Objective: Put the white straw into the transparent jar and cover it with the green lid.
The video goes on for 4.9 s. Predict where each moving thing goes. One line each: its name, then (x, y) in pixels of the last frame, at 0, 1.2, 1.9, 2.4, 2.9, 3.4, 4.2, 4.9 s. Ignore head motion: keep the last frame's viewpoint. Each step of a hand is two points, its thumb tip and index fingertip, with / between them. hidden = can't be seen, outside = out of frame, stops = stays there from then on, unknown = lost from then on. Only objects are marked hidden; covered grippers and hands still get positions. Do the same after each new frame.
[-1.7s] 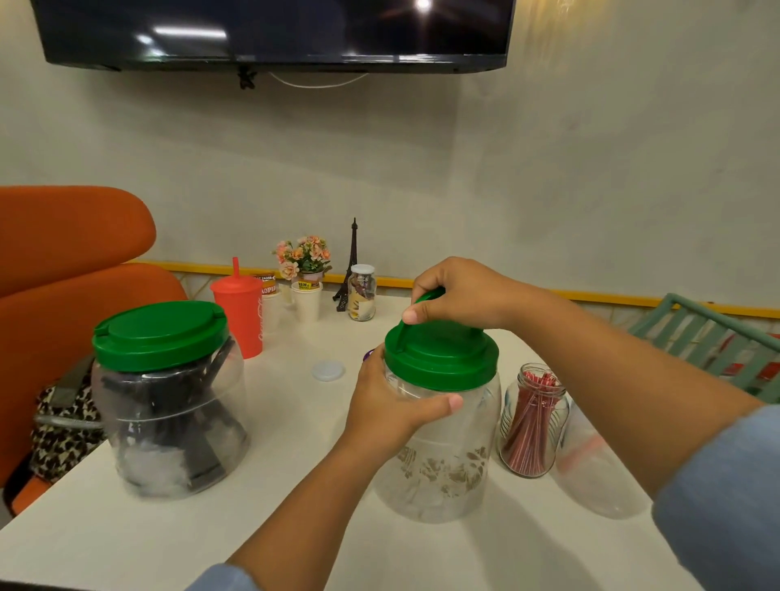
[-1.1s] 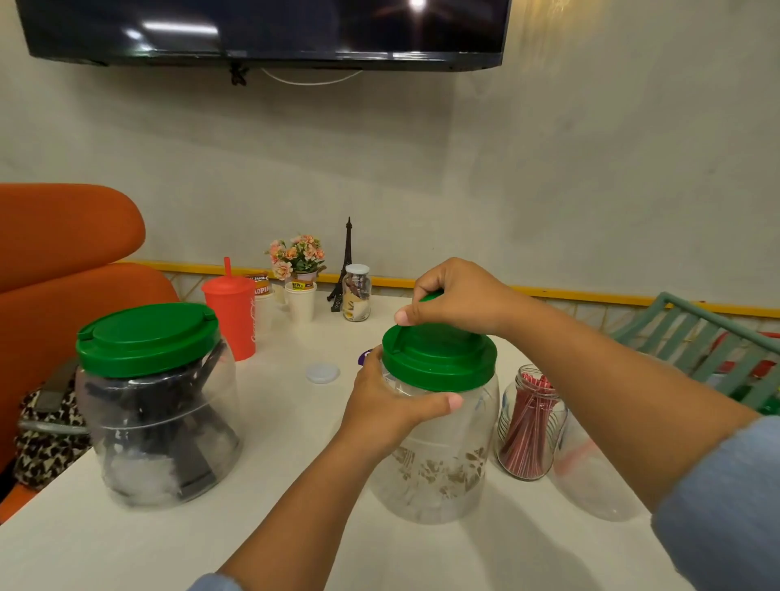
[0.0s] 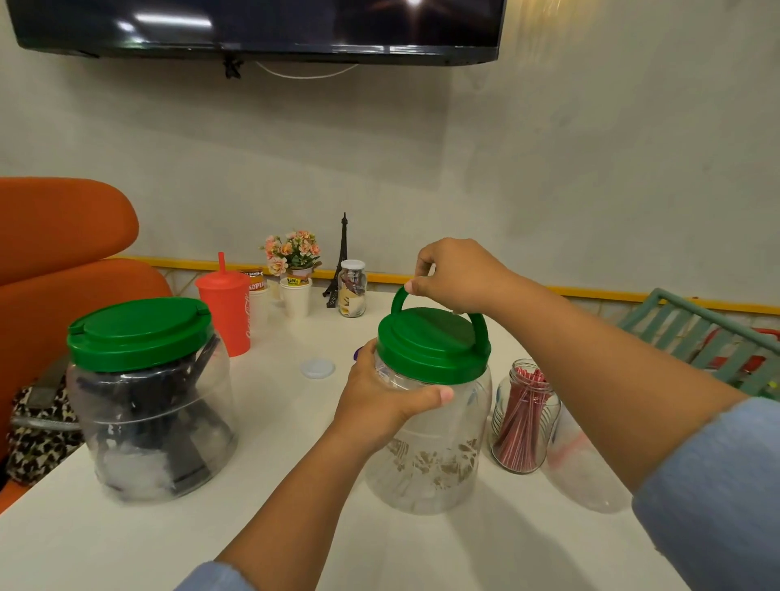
right hand: (401, 282)/(416, 285) (460, 301)/(461, 305) (436, 281)/(415, 281) (445, 297)/(430, 289) (420, 284)/(436, 284) (435, 291)/(428, 291) (430, 275)/(419, 280) (460, 310)/(436, 294)

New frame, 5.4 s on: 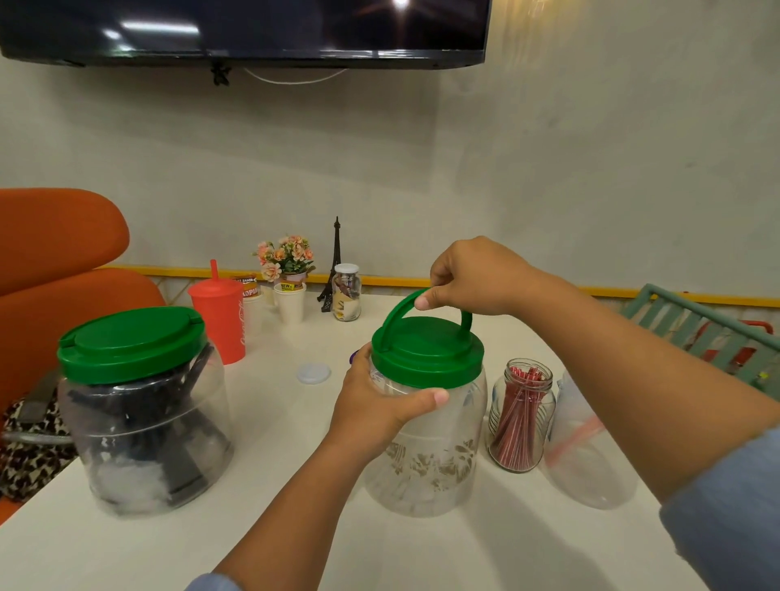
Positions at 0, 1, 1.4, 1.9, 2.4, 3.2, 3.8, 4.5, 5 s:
large clear jar with leaf pattern: (424, 442) (424, 443) (423, 444) (423, 445) (425, 444) (425, 443) (427, 447) (380, 467) (282, 481)
green lid with handle: (427, 349) (427, 349) (426, 350) (427, 352) (426, 352) (422, 351) (419, 353) (383, 368) (279, 370)
left hand: (445, 384)/(387, 330) (444, 386)/(391, 332) (452, 392)/(385, 333) (451, 392)/(385, 333) (452, 387)/(384, 336) (462, 421)/(387, 342) (466, 427)/(385, 341) (341, 376)/(322, 355) (297, 372)/(266, 341)
right hand: (408, 302)/(442, 302) (410, 291)/(450, 297) (414, 286)/(443, 297) (416, 284)/(443, 293) (434, 290)/(456, 307) (390, 377)/(404, 309) (383, 368)/(414, 303) (383, 401)/(419, 342) (269, 413)/(319, 343)

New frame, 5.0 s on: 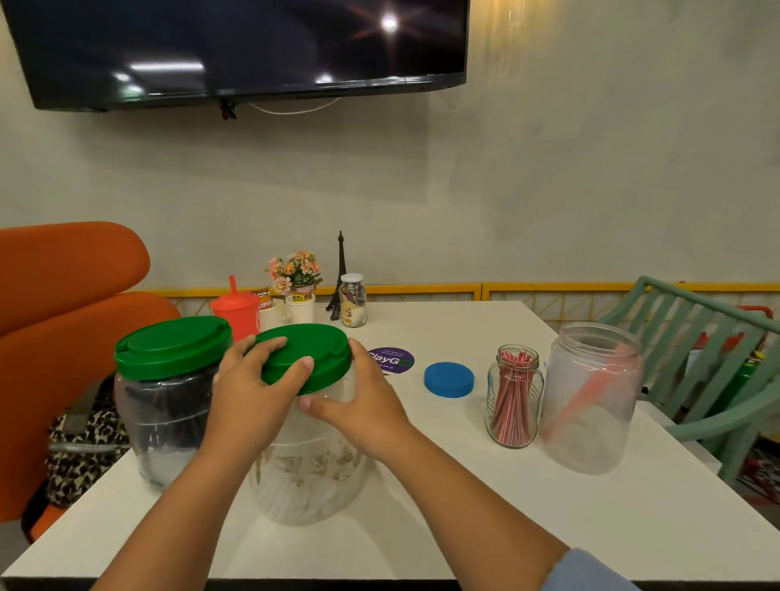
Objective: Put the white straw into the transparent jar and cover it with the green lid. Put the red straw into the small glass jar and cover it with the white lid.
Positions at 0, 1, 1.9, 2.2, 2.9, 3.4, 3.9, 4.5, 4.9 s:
large clear jar with leaf pattern: (307, 453) (304, 435) stops
small glass jar of red straws: (514, 397) (514, 397) (514, 397) (514, 397) (514, 397) (514, 397) (501, 408) (452, 445) (454, 455)
small white lid: hidden hidden hidden (346, 336) (485, 268) (549, 288) (539, 318) (467, 369) (453, 392)
left hand: (315, 359)/(287, 337) (346, 324)/(323, 315) (341, 327)/(328, 314) (342, 328)/(325, 314) (400, 310)/(387, 289) (539, 392)/(483, 338) (532, 411)/(497, 374) (485, 460)/(452, 407) (488, 462)/(452, 413)
right hand: (294, 393)/(331, 336) (354, 364)/(365, 344) (324, 377)/(324, 379) (335, 331)/(341, 326) (482, 252)/(477, 272) (543, 267)/(533, 282) (532, 298)/(520, 299) (467, 365)/(457, 351) (433, 403)/(442, 371)

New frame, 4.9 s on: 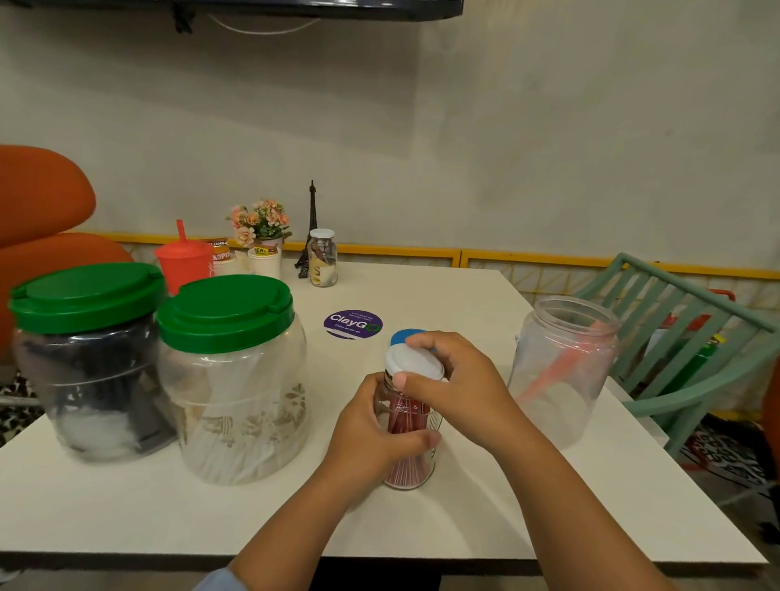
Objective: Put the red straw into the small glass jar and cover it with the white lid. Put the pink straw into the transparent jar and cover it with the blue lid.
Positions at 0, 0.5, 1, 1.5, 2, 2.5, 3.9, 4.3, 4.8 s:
small glass jar of red straws: (408, 429) (407, 429) (405, 432) (406, 433) (406, 433) (404, 430) (365, 339) (344, 340) (344, 340)
small white lid: (413, 363) (411, 372) (410, 371) (410, 372) (410, 371) (409, 370) hidden (347, 300) (347, 300)
blue lid: (408, 339) (408, 339) (408, 339) (408, 339) (408, 339) (408, 339) (408, 339) (410, 336) (412, 283)
left hand: (442, 440)/(411, 385) (442, 447)/(411, 385) (436, 382)/(422, 336) (438, 388)/(425, 359) (447, 384)/(415, 344) (436, 389)/(421, 358) (362, 324)/(366, 275) (376, 337)/(389, 289) (388, 342)/(390, 290)
right hand: (388, 375)/(401, 340) (392, 398)/(397, 343) (385, 467)/(396, 376) (383, 455)/(393, 390) (383, 454)/(394, 391) (382, 454)/(394, 387) (352, 353)/(362, 320) (390, 340)/(414, 317) (400, 285)/(421, 276)

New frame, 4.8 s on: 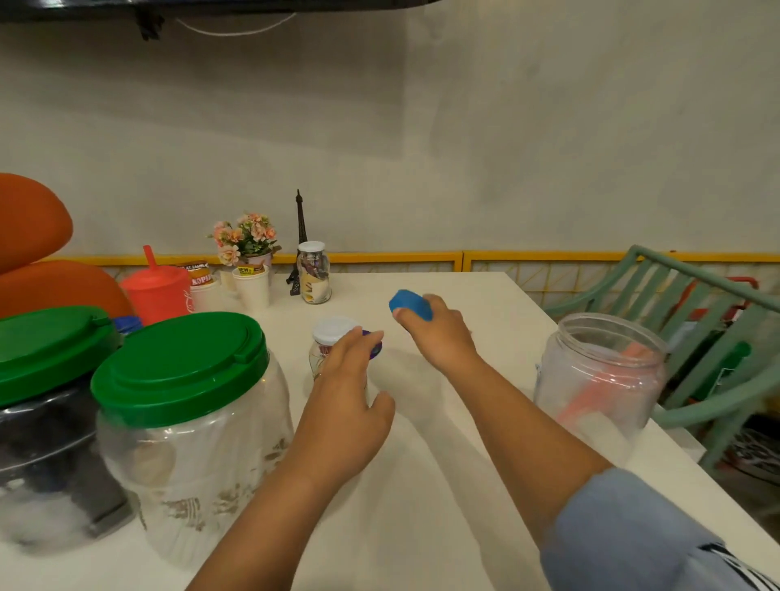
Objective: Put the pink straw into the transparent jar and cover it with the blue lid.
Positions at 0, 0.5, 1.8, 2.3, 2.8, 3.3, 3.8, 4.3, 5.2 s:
clear jar with pink straw: (597, 390) (597, 390) (473, 445) (439, 482) (439, 483) stops
blue lid: (411, 306) (549, 232) (558, 362) (522, 368) (456, 357) (433, 391) (432, 405) (439, 391) (439, 395)
left hand: (385, 385)/(384, 320) (526, 393)/(472, 306) (521, 455)/(437, 350) (489, 512)/(394, 381) (485, 507)/(398, 371) stops
right hand: (396, 308)/(421, 294) (539, 205)/(540, 203) (597, 340)/(539, 327) (550, 347)/(502, 332) (452, 383)/(416, 315) (431, 437)/(383, 354) (460, 452)/(358, 391) (457, 372)/(437, 325) (429, 355)/(426, 326)

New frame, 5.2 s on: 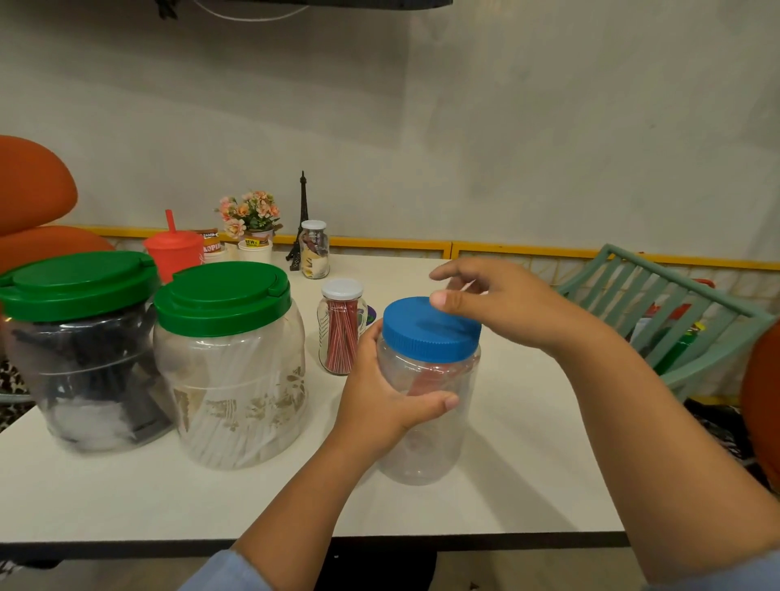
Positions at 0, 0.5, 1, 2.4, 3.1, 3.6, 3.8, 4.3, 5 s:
clear jar with pink straw: (425, 402) (424, 402) (424, 401) (435, 399) (458, 322) (419, 276) (408, 263) (376, 245) (367, 238)
blue lid: (430, 327) (431, 327) (426, 327) (442, 318) (460, 269) (416, 240) (405, 235) (372, 222) (365, 216)
left hand: (462, 399)/(397, 311) (461, 396)/(395, 311) (458, 400)/(401, 312) (434, 342)/(407, 309) (447, 264)/(445, 253) (402, 235)/(402, 228) (394, 227)/(392, 226) (366, 212)/(357, 214) (355, 208)/(347, 207)
right hand: (426, 289)/(422, 273) (449, 271)/(446, 283) (414, 345)/(393, 285) (418, 329)/(449, 298) (449, 282)/(474, 256) (409, 250)/(425, 231) (399, 239)/(414, 225) (367, 226)/(380, 215) (353, 217)/(373, 209)

